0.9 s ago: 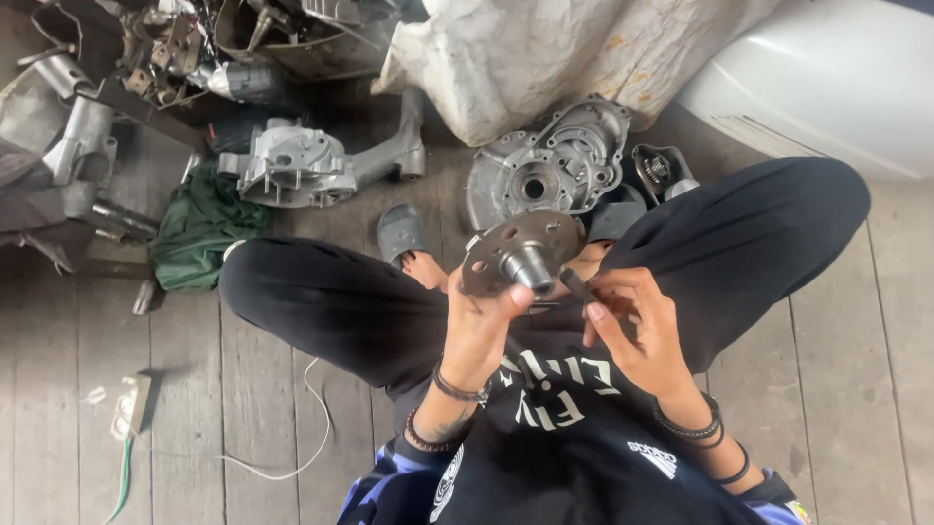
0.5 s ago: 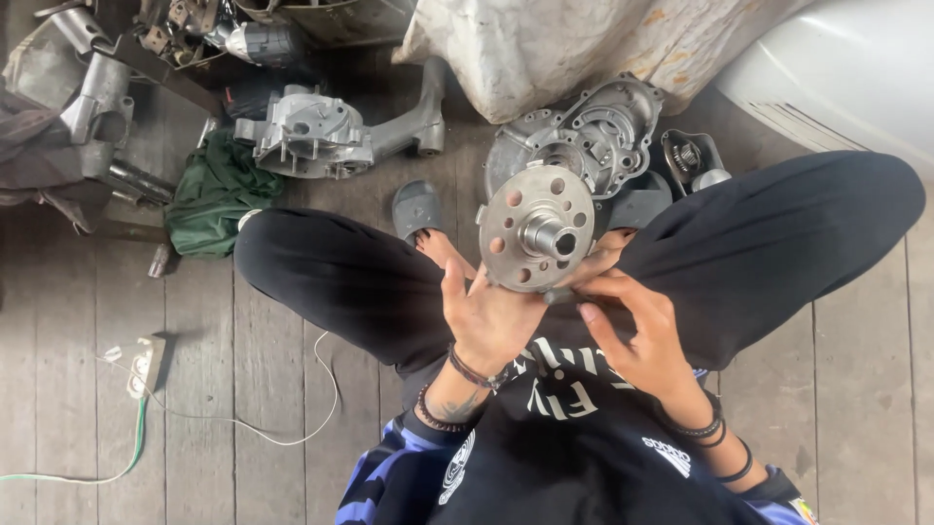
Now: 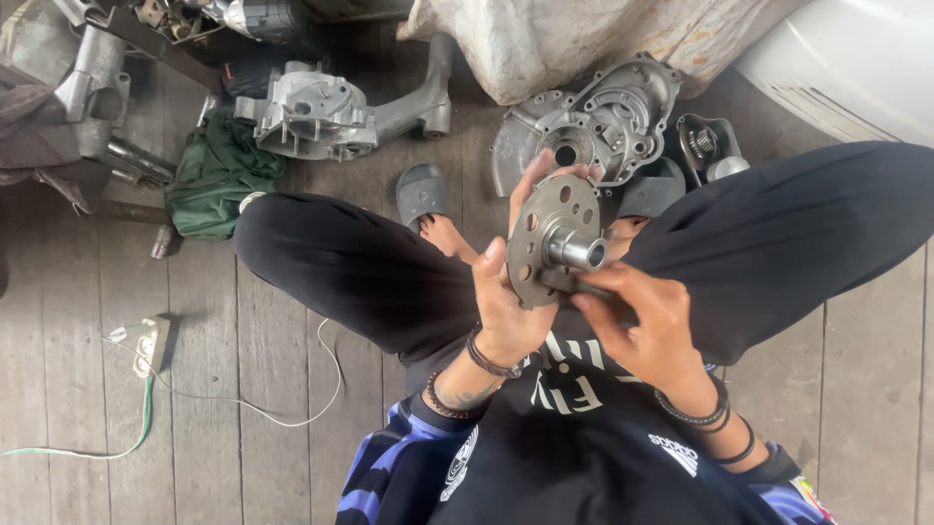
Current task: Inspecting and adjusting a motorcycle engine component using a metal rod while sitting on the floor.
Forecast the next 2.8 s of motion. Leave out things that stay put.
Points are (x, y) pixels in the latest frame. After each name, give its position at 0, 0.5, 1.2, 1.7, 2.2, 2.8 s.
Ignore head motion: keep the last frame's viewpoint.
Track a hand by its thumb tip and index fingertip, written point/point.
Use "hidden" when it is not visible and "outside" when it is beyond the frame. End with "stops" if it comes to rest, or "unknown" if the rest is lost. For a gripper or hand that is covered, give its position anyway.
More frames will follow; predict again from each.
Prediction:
round perforated metal plate with hub shaft: (558, 242) (555, 239) (538, 211) (552, 224) stops
short dark metal rod: (575, 286) (562, 301) (569, 274) (577, 281) (575, 281) (569, 298)
left hand: (494, 245)/(541, 154) (501, 234)/(551, 170) (491, 228)/(530, 147) (503, 238)/(547, 165) (506, 241)/(553, 169) (506, 244)/(554, 172)
right hand: (578, 290)/(576, 285) (569, 306)/(574, 302) (564, 277)/(570, 273) (572, 284)/(582, 279) (573, 284)/(583, 282) (567, 304)/(573, 297)

